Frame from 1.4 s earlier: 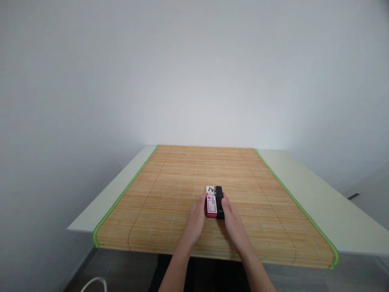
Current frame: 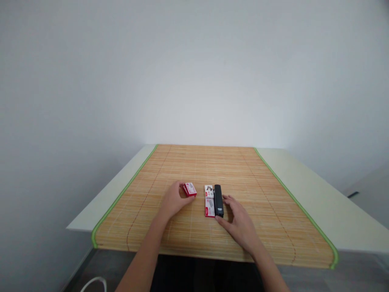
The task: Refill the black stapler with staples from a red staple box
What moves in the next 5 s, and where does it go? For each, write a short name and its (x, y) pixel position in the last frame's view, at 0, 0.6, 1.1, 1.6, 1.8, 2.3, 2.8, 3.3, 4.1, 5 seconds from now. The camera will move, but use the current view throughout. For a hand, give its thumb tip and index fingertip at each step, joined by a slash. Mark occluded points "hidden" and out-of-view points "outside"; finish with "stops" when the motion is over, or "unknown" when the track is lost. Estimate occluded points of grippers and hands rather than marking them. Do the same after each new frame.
black stapler: (218, 200) (218, 200) (218, 200) (218, 200) (218, 200) (218, 200) (216, 196) (212, 195) (220, 194) (223, 196)
red staple box: (210, 208) (210, 208) (210, 208) (210, 208) (210, 208) (211, 212) (212, 219) stops
red staple box: (186, 191) (188, 199) (183, 196) (176, 192) stops
small white printed box: (209, 191) (209, 191) (209, 191) (206, 188) (199, 180) stops
left hand: (194, 196)/(189, 185) (197, 199)/(186, 191) (189, 188)/(191, 179) (210, 191)/(210, 181) (203, 180)/(201, 172) (214, 213)/(213, 208) (202, 202)/(204, 196) (201, 201)/(202, 187) (201, 201)/(202, 187) (217, 229)/(207, 213)
right hand: (220, 218)/(222, 202) (221, 218)/(221, 202) (221, 218)/(222, 202) (221, 217)/(221, 202) (221, 217)/(222, 202) (219, 215)/(222, 202) (221, 205)/(219, 198) (214, 200)/(210, 193) (243, 187)/(239, 181) (239, 209)/(237, 208)

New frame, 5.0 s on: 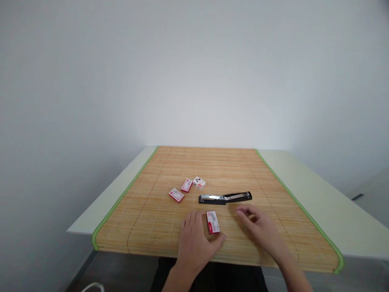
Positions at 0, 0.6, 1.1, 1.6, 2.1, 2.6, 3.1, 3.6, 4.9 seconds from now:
red staple box: (213, 222) (214, 220) (216, 219) (215, 219) (216, 219) (216, 218) (205, 219) stops
left hand: (218, 233)/(208, 217) (209, 229)/(208, 216) (209, 227)/(209, 216) (209, 228)/(209, 216) (204, 226)/(205, 216) (201, 225)/(200, 214) (200, 203)/(201, 198) (206, 204)/(205, 198) (207, 205)/(207, 199)
right hand: (241, 213)/(239, 211) (223, 227)/(219, 216) (224, 226)/(225, 218) (224, 226)/(225, 224) (228, 225)/(229, 227) (231, 225)/(233, 226) (226, 212)/(227, 214) (217, 201)/(214, 200) (210, 204)/(212, 210)

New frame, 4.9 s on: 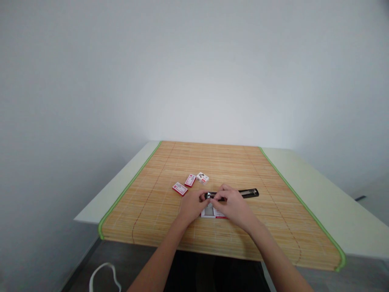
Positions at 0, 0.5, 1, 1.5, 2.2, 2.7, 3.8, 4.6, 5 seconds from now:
black stapler: (232, 195) (233, 195) (232, 195) (232, 195) (231, 195) (231, 195) (231, 196) (216, 193) (224, 195)
left hand: (211, 200)/(211, 194) (211, 200)/(211, 194) (211, 200)/(211, 195) (211, 199)/(211, 195) (208, 215)/(203, 200) (207, 218)/(207, 209) (210, 202)/(209, 195) (210, 201)/(205, 203) (211, 200)/(209, 192)
right hand: (214, 199)/(216, 205) (205, 215)/(209, 216) (207, 216)/(212, 215) (206, 217)/(207, 213) (229, 217)/(224, 203) (234, 219)/(229, 210) (258, 197)/(255, 185) (212, 198)/(209, 196) (226, 198)/(225, 194)

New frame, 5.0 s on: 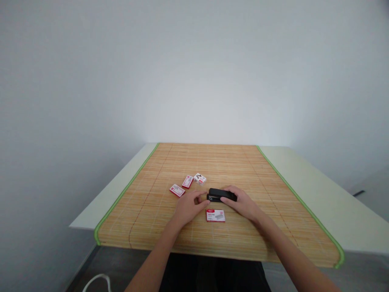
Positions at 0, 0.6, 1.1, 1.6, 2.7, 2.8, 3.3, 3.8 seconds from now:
black stapler: (221, 195) (224, 194) (224, 194) (224, 194) (216, 195) (210, 197) (179, 189) (173, 189)
red staple box: (215, 216) (215, 216) (215, 216) (219, 217) (172, 188) (171, 188) (167, 188) (166, 190)
red staple box: (187, 182) (186, 181) (152, 180) (152, 179) stops
red staple box: (177, 191) (174, 189) (139, 191) (143, 190) (143, 190) (142, 191) (142, 191) hidden
small white printed box: (200, 178) (199, 178) (163, 174) stops
left hand: (208, 201)/(207, 193) (202, 185)/(203, 175) (167, 177)/(166, 169) (220, 223)/(227, 213) (173, 188)/(165, 174) (173, 189)/(166, 174) (167, 190)/(167, 176) (162, 186)/(166, 177)
right hand: (224, 199)/(222, 195) (226, 197)/(225, 193) (226, 197)/(225, 194) (226, 197)/(225, 194) (215, 201)/(214, 185) (207, 204)/(209, 184) (172, 193)/(180, 177) (176, 189)/(180, 178)

